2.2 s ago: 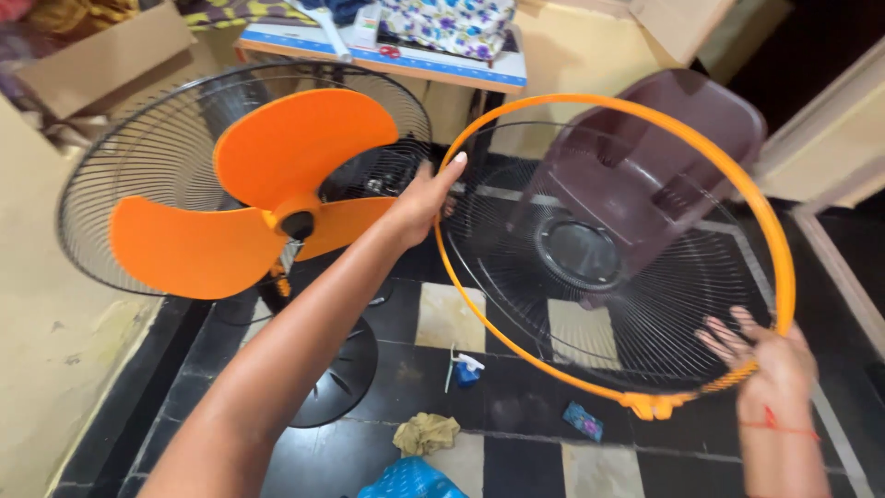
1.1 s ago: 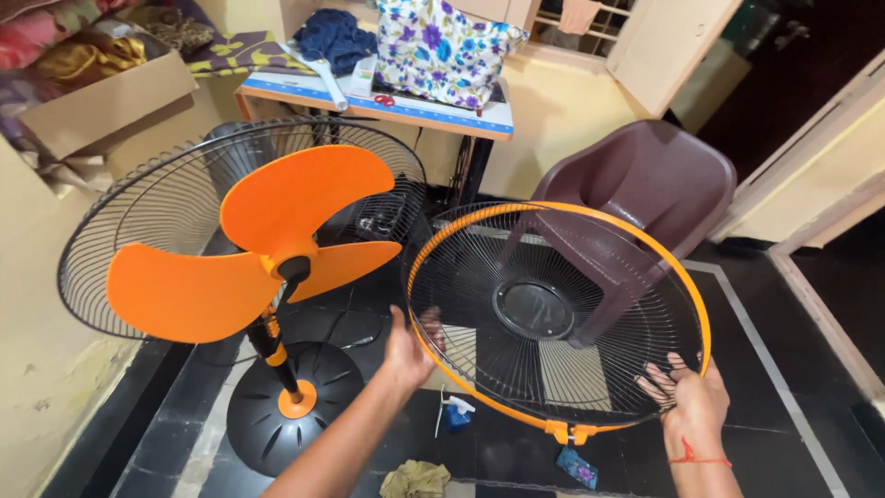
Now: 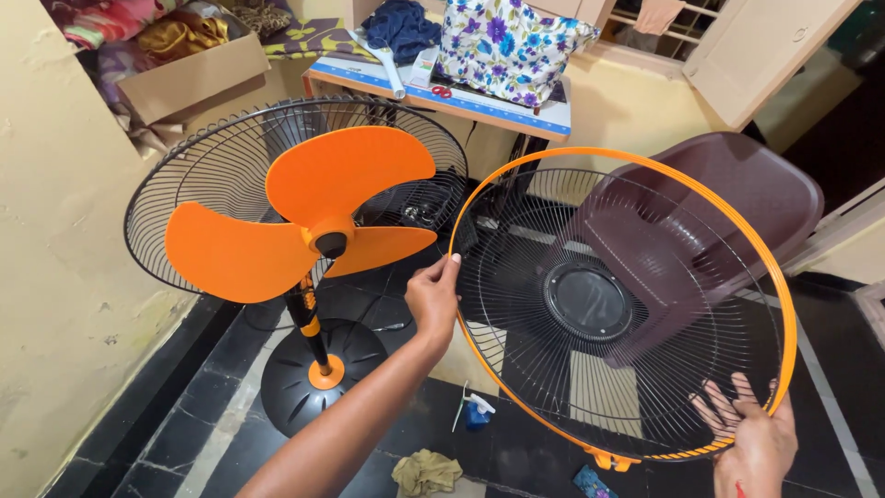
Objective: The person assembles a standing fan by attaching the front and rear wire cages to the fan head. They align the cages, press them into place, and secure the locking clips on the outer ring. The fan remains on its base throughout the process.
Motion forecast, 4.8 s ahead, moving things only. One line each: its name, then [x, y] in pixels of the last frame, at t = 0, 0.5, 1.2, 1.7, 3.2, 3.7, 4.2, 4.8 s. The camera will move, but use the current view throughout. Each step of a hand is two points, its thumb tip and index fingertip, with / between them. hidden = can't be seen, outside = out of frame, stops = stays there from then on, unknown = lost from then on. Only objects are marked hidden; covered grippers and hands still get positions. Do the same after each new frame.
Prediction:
black wire front fan cage: [597, 304] [593, 309] [574, 345] [583, 352] [572, 406] [571, 418] [535, 445] [529, 469]
orange plastic locking ring: [622, 304] [614, 310] [584, 340] [588, 342] [585, 387] [577, 386] [541, 409] [530, 433]
left hand: [456, 254]/[451, 254] [470, 278]/[454, 249] [452, 312]/[457, 298] [455, 318]/[457, 306] [442, 343]/[455, 359] [436, 281]/[417, 275] [585, 385]/[579, 361] [565, 427]/[591, 396]
right hand: [744, 400]/[772, 374] [725, 411]/[758, 392] [785, 397]/[730, 389] [814, 406]/[797, 395] [721, 414]/[735, 425] [708, 420]/[711, 434] [682, 430]/[673, 458] [653, 449]/[648, 444]

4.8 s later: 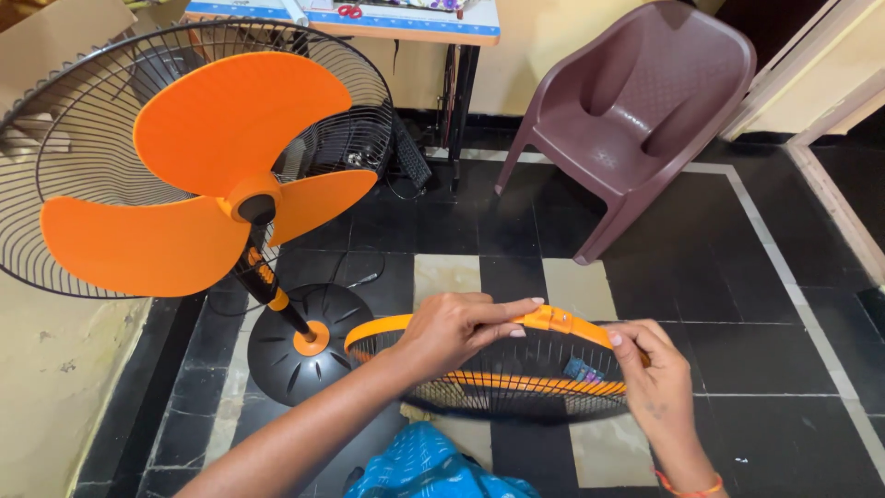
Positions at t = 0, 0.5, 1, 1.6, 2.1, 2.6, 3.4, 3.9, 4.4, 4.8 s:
black wire front fan cage: [495, 382] [486, 366] [487, 369] [480, 377] [474, 377] [450, 366] [468, 376] [457, 373] [469, 367] [495, 366]
orange plastic locking ring: [491, 349] [475, 328] [476, 334] [467, 342] [459, 334] [444, 329] [456, 340] [438, 336] [453, 336] [485, 324]
left hand: [520, 335]/[541, 300] [533, 327]/[555, 294] [518, 331]/[549, 300] [514, 339]/[543, 309] [515, 340]/[549, 312] [520, 340]/[563, 317] [504, 353]/[520, 311] [513, 350]/[524, 313] [469, 349]/[475, 309] [449, 345]/[451, 299]
right hand: [609, 334]/[604, 331] [585, 322]/[582, 312] [579, 325]/[581, 314] [572, 317]/[572, 320] [587, 336]/[582, 327] [603, 343]/[596, 332] [571, 340]/[569, 335] [572, 332]/[569, 329] [537, 340]/[544, 315] [507, 328]/[501, 313]

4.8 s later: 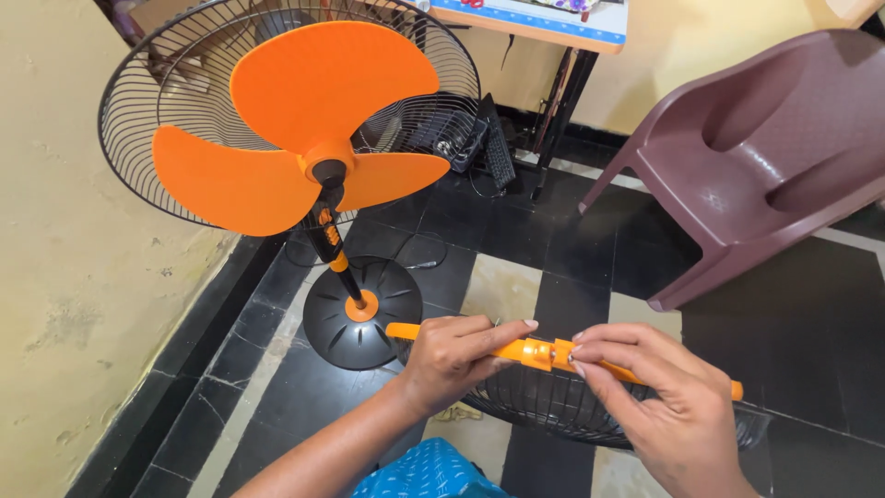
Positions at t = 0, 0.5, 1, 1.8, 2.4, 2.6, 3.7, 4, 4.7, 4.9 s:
black wire front fan cage: [560, 404] [537, 397] [544, 408] [473, 381] [453, 364] [450, 361] [438, 326] [438, 287] [451, 255] [481, 254]
orange plastic locking ring: [560, 357] [540, 351] [548, 365] [459, 345] [439, 330] [433, 328] [419, 305] [372, 280] [358, 255] [360, 223]
left hand: [514, 364]/[530, 320] [496, 348]/[509, 313] [491, 337]/[500, 305] [495, 330]/[499, 303] [471, 316]/[476, 291] [468, 311]/[471, 286] [405, 273]/[403, 242] [312, 230]/[307, 207] [216, 218]/[219, 197] [183, 181]/[194, 162]
right hand: [585, 370]/[582, 352] [563, 356]/[563, 334] [544, 339]/[546, 321] [552, 331]/[547, 304] [531, 314]/[525, 285] [526, 312]/[523, 284] [582, 281]/[596, 216] [605, 223]/[591, 230] [584, 148]/[571, 162] [600, 132]/[596, 145]

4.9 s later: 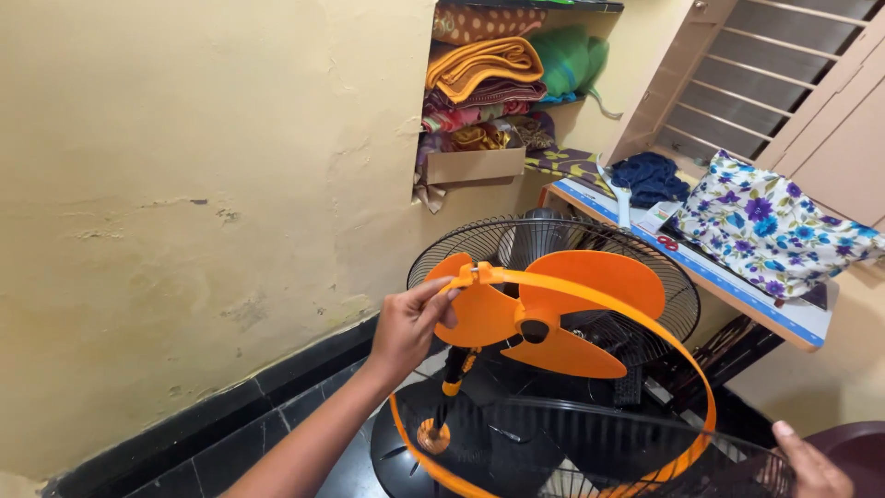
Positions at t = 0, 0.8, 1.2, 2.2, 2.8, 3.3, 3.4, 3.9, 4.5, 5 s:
black wire front fan cage: [595, 463] outside outside outside [529, 464] [498, 421] [530, 419] [565, 400] [618, 379] [614, 371]
orange plastic locking ring: [553, 390] [601, 388] [646, 404] [669, 471] [518, 388] [510, 342] [530, 313] [523, 306] [546, 301] [544, 301]
left hand: [454, 295]/[462, 284] [466, 308]/[475, 327] [488, 332]/[502, 348] [609, 350]/[600, 343] [487, 272]/[501, 251] [493, 243]/[496, 229] [498, 235]/[496, 224] [502, 228]/[509, 212] [515, 235]/[520, 206] [508, 245]/[510, 216]
right hand: [775, 421]/[764, 430] [863, 425]/[882, 401] [789, 335]/[785, 323] [811, 412]/[853, 365] [664, 364]/[695, 332] [667, 341]/[689, 325] [662, 329]/[698, 315] [673, 314]/[688, 313] [695, 307]/[698, 304] [676, 291]/[683, 291]

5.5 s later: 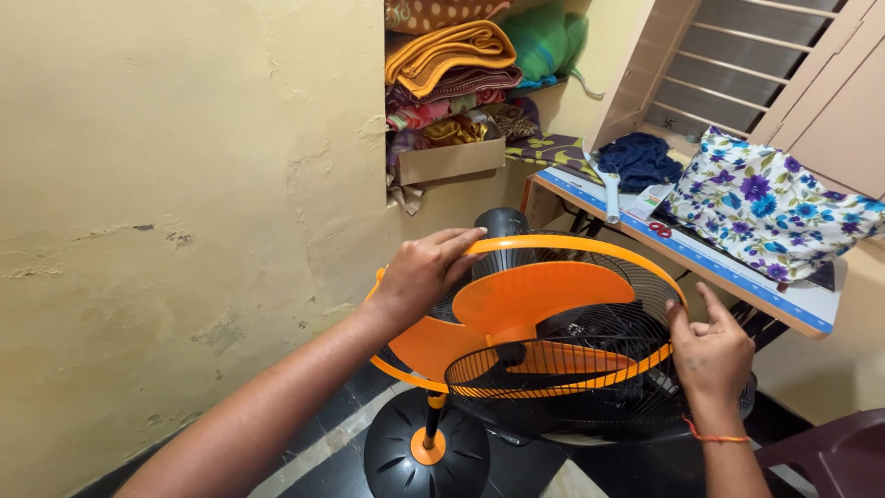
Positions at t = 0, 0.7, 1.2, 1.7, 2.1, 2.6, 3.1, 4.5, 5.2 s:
black wire front fan cage: [595, 394] [573, 472] [576, 497] [511, 366] [530, 343] [535, 338] [535, 340] [518, 331] [529, 329]
orange plastic locking ring: [526, 315] [523, 332] [515, 337] [510, 326] [528, 308] [535, 309] [531, 312] [517, 304] [524, 298]
left hand: [480, 257]/[482, 229] [484, 252]/[483, 228] [483, 261]/[489, 231] [491, 266]/[500, 239] [497, 264]/[501, 232] [493, 255]/[504, 228] [493, 252]/[512, 223] [515, 241]/[517, 227] [533, 273]/[538, 223]
right hand: [666, 303]/[701, 285] [699, 398]/[711, 422] [762, 442]/[767, 457] [715, 306]/[722, 322] [699, 263]/[707, 276] [693, 260]/[708, 270] [693, 267]/[711, 276] [691, 275]/[706, 288] [670, 265]/[692, 273]

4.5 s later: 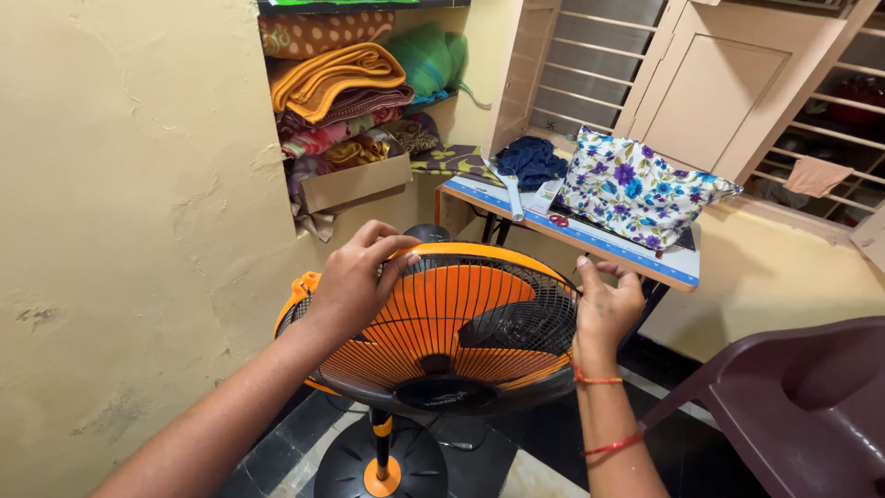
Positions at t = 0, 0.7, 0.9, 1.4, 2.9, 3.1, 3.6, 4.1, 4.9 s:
black wire front fan cage: [437, 346] [447, 342] [453, 358] [490, 373] [507, 400] [504, 401] [512, 395] [473, 407] [454, 377]
orange plastic locking ring: [431, 318] [436, 312] [435, 314] [440, 313] [442, 317] [438, 323] [440, 323] [431, 326] [447, 335]
left hand: [414, 256]/[415, 242] [438, 285]/[435, 234] [436, 280]/[434, 234] [424, 252]/[423, 232] [437, 266]/[438, 246] [438, 270]/[444, 250] [447, 281]/[458, 262] [452, 285]/[463, 265] [467, 292]/[474, 263]
right hand: [582, 258]/[596, 267] [563, 253]/[582, 256] [550, 258]/[567, 258] [551, 268]/[554, 252] [563, 272]/[559, 259] [565, 276]/[564, 263] [575, 289]/[574, 276] [599, 330]/[611, 324] [614, 311]/[616, 314]

